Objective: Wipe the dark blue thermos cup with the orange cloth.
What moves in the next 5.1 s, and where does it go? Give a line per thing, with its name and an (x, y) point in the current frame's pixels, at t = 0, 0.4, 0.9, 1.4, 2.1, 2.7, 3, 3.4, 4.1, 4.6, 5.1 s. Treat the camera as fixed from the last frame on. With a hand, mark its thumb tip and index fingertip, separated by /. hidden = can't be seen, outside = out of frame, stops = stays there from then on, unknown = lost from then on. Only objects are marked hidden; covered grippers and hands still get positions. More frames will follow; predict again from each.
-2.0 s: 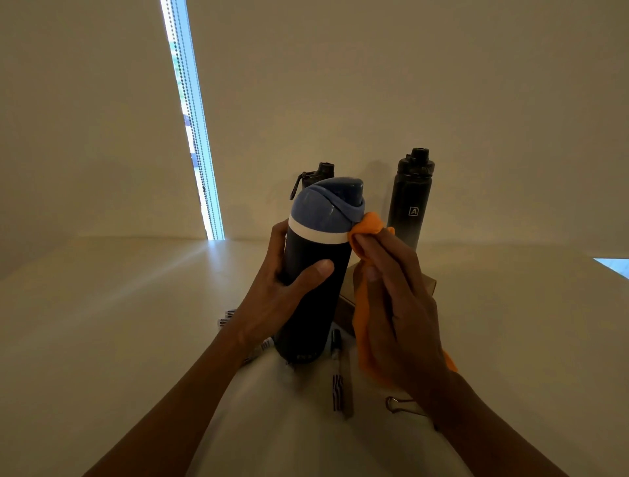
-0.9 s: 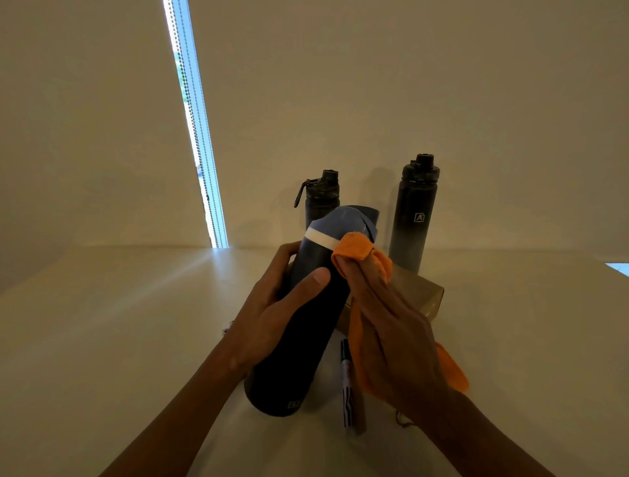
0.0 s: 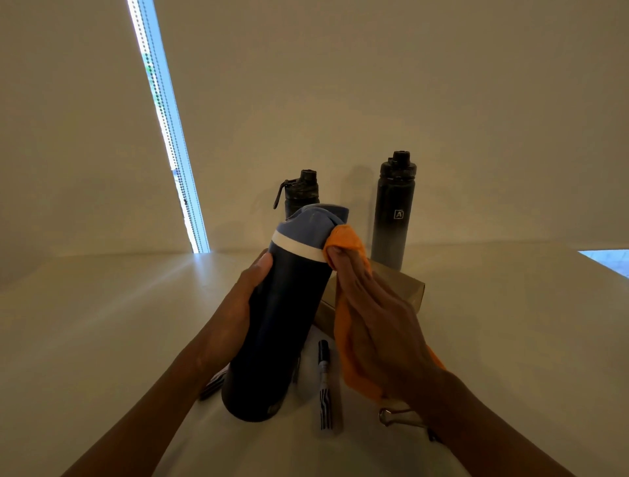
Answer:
dark blue thermos cup: (284, 312) (288, 313) (285, 317) (288, 320) (279, 326) (277, 329) (277, 317) (281, 318) (283, 320) (278, 321) (273, 315)
orange cloth: (348, 313) (352, 291) (349, 295) (349, 298) (343, 308) (343, 308) (344, 300) (348, 295) (349, 254) (354, 322) (352, 329)
left hand: (269, 261)/(292, 263) (291, 270)/(298, 254) (286, 281)/(290, 250) (300, 306)/(293, 251) (299, 302)/(285, 255) (268, 285)/(293, 280) (283, 285)/(281, 249) (293, 290)/(279, 242) (270, 266)/(282, 242) (250, 300)/(256, 268) (294, 308)/(269, 246)
right hand: (349, 301)/(357, 249) (352, 286)/(357, 239) (347, 283)/(340, 236) (344, 298)/(350, 247) (340, 298)/(338, 246) (333, 297)/(335, 248) (342, 301)/(344, 253) (337, 293)/(346, 240) (319, 287)/(313, 237) (341, 307)/(340, 275) (353, 297)/(349, 284)

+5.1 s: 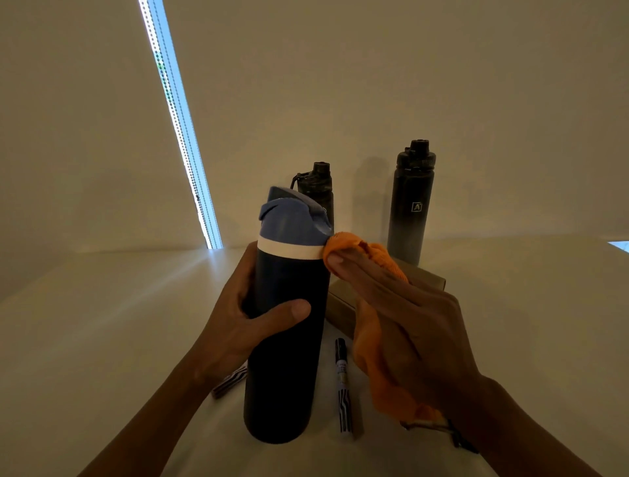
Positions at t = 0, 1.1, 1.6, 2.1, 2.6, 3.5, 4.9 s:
dark blue thermos cup: (288, 316) (294, 314) (301, 314) (293, 311) (307, 313) (289, 303) (269, 286)
orange cloth: (371, 329) (374, 345) (386, 347) (383, 338) (393, 337) (390, 351) (358, 377)
left hand: (310, 309)/(282, 242) (314, 324)/(286, 244) (322, 321)/(291, 245) (310, 325)/(282, 254) (331, 319)/(300, 243) (314, 318)/(278, 239) (284, 316)/(266, 242)
right hand: (373, 296)/(366, 282) (374, 245)/(379, 179) (372, 256)/(369, 199) (391, 271)/(378, 251) (382, 261)/(365, 236) (415, 241)/(400, 222) (343, 295)/(329, 272)

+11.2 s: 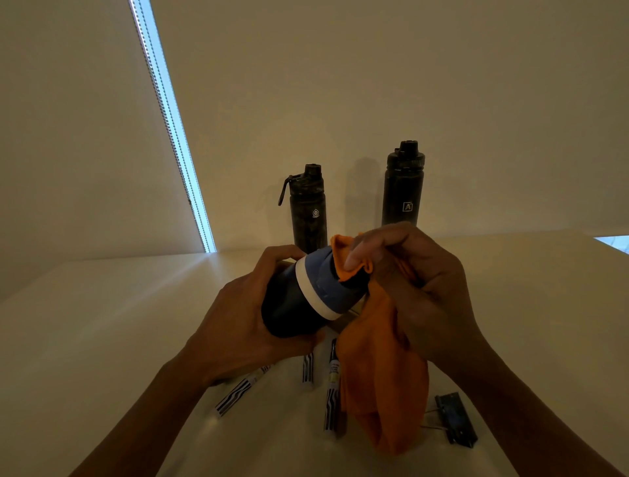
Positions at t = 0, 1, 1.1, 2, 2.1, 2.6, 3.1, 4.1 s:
dark blue thermos cup: (300, 298) (275, 294) (275, 294) (271, 294) (271, 293) (268, 300) (264, 304) (268, 305)
orange cloth: (380, 354) (376, 353) (375, 353) (373, 359) (374, 359) (377, 358) (374, 360) (369, 362)
left hand: (289, 341)/(271, 310) (302, 317)/(273, 243) (304, 319)/(273, 241) (305, 315)/(272, 237) (310, 319)/(273, 240) (287, 309)/(268, 248) (294, 316)/(270, 237) (297, 310)/(276, 251)
right hand: (375, 252)/(358, 251) (358, 260)/(361, 249) (361, 259)/(365, 248) (347, 274)/(357, 252) (350, 271)/(354, 254) (328, 293)/(343, 296) (307, 286)/(324, 293) (336, 271)/(329, 269)

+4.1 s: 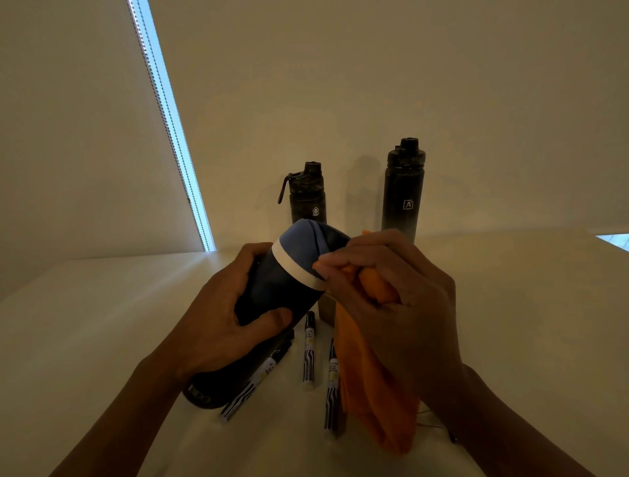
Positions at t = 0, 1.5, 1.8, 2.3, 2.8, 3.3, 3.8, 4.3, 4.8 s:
dark blue thermos cup: (269, 305) (273, 307) (272, 305) (262, 301) (225, 279) (235, 287) (237, 286) (224, 274) (220, 273)
orange cloth: (371, 362) (370, 353) (370, 355) (348, 348) (355, 321) (353, 354) (359, 348) (349, 350) (349, 347)
left hand: (298, 309)/(277, 250) (302, 338)/(283, 251) (309, 333)/(287, 250) (291, 317)/(272, 234) (219, 239)/(211, 219) (232, 250)/(219, 229) (232, 252)/(221, 231) (213, 237)/(203, 228) (194, 232)/(188, 233)
right hand: (338, 270)/(331, 268) (348, 252)/(350, 251) (333, 258)/(336, 261) (328, 265)/(326, 259) (352, 273)/(378, 223) (352, 296)/(343, 273) (384, 275)/(406, 301) (338, 298)/(354, 262) (348, 276)/(362, 286)

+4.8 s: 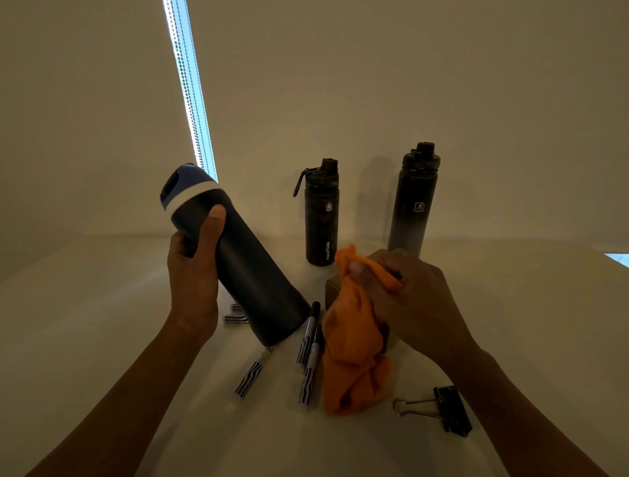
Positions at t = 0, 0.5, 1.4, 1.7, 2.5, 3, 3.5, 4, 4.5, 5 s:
dark blue thermos cup: (238, 256) (235, 257) (267, 250) (316, 227) (270, 248) (270, 255) (259, 242) (259, 246) (257, 256) (255, 254)
orange cloth: (355, 334) (361, 328) (332, 335) (349, 316) (346, 286) (352, 273) (342, 277) (345, 272) (341, 303) (335, 320)
left hand: (220, 215)/(209, 217) (202, 214)/(206, 216) (217, 230)/(230, 232) (260, 236)/(259, 241) (270, 279)/(239, 224) (272, 280)/(247, 229) (265, 274)/(231, 220) (265, 279)/(235, 225) (248, 268)/(236, 221) (246, 250)/(234, 216)
right hand: (359, 267)/(370, 279) (391, 250)/(393, 251) (299, 305)/(335, 256) (353, 271)/(390, 236) (315, 293)/(324, 253) (305, 299)/(323, 258) (309, 303)/(321, 271) (306, 307)/(315, 282) (365, 268)/(346, 290) (336, 278)/(329, 262)

